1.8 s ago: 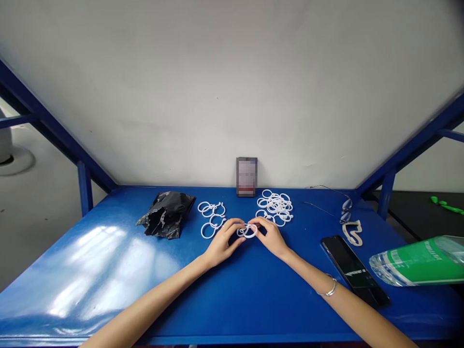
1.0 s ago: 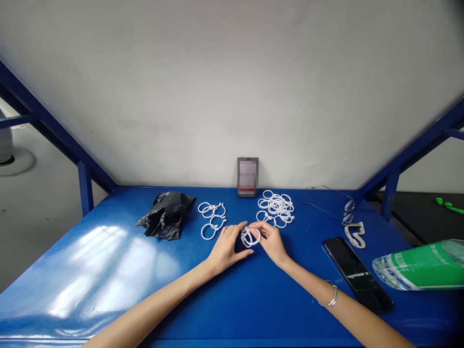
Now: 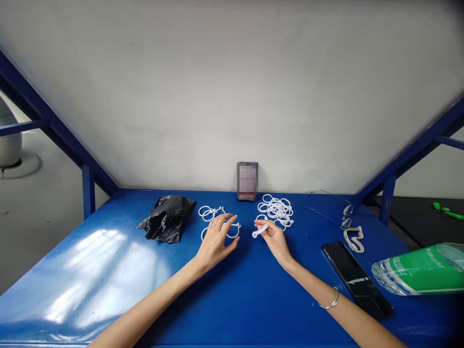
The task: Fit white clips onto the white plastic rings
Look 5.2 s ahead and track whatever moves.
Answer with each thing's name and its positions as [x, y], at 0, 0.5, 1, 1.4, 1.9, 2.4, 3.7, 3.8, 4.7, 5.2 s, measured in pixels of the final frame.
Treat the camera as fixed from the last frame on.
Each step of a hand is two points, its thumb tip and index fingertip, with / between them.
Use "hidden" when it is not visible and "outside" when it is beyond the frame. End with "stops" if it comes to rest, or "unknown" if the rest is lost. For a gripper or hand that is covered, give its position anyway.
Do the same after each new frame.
white plastic ring with clip: [260, 230] [256, 234] [255, 224] [247, 211] [244, 201] [243, 205] [243, 208] [243, 208] [243, 206] [248, 201]
right hand: [258, 225]/[254, 222] [255, 226]/[249, 226] [254, 213]/[246, 213] [254, 210]/[246, 201] [250, 205]/[248, 201] [252, 206]/[247, 202] [251, 207]/[251, 209] [251, 207]/[251, 209] [250, 205]/[251, 205] [256, 198]/[255, 199]

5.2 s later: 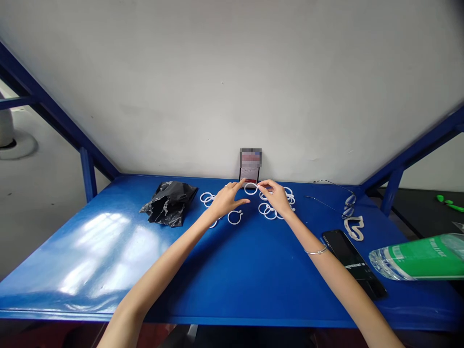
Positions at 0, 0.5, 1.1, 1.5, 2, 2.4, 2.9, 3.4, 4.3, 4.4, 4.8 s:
white plastic ring with clip: [234, 217] [234, 217] [234, 217] [234, 217] [246, 207] [244, 203] [248, 194] [247, 195] [247, 199] [248, 199] [247, 207]
white plastic ring with clip: [251, 189] [281, 190] hidden hidden hidden hidden hidden hidden hidden hidden hidden
left hand: [248, 201]/[247, 182] [234, 215]/[236, 210] [234, 206]/[235, 209] [237, 205]/[239, 207] [242, 199]/[244, 200] [242, 196]/[245, 195] [247, 195]/[246, 194] [245, 191]/[245, 200] [251, 205]/[247, 192] [252, 205]/[247, 192] [249, 214]/[247, 200]
right hand: [259, 185]/[258, 186] [284, 187]/[282, 188] [290, 193]/[289, 194] [290, 195]/[288, 194] [269, 192]/[265, 187] [250, 198]/[247, 197] [253, 189]/[253, 192] [251, 192]/[250, 186] [252, 196]/[251, 195] [253, 196]/[251, 195] [252, 206]/[250, 205]

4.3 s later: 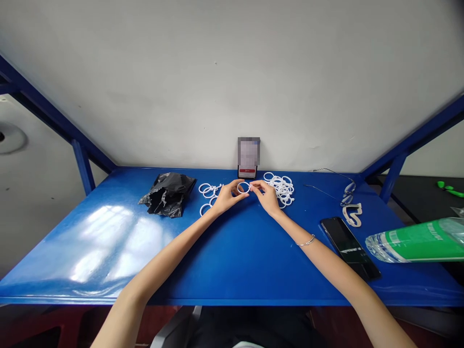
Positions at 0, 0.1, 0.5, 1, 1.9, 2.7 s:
white plastic ring with clip: [244, 188] [244, 187] [243, 195] [242, 200] stops
left hand: [250, 194]/[245, 182] [250, 194]/[245, 181] [248, 203]/[245, 189] [248, 210]/[244, 197] stops
right hand: [251, 185]/[249, 185] [251, 185]/[249, 185] [251, 196]/[249, 194] [250, 202]/[248, 200] [251, 200]/[250, 202] [252, 200]/[252, 204]

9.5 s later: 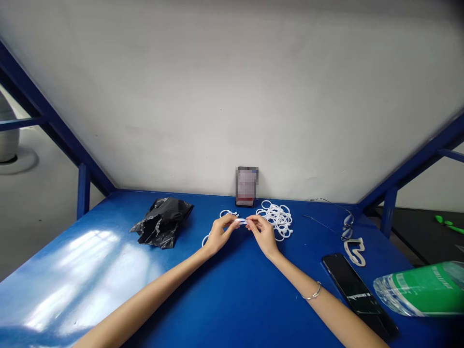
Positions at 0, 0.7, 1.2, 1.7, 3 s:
left hand: [239, 222]/[241, 224] [235, 222]/[237, 223] [243, 233]/[239, 215] stops
right hand: [249, 220]/[246, 220] [245, 228]/[240, 225] [246, 227]/[242, 226] [248, 226]/[245, 224] [250, 226]/[250, 230]

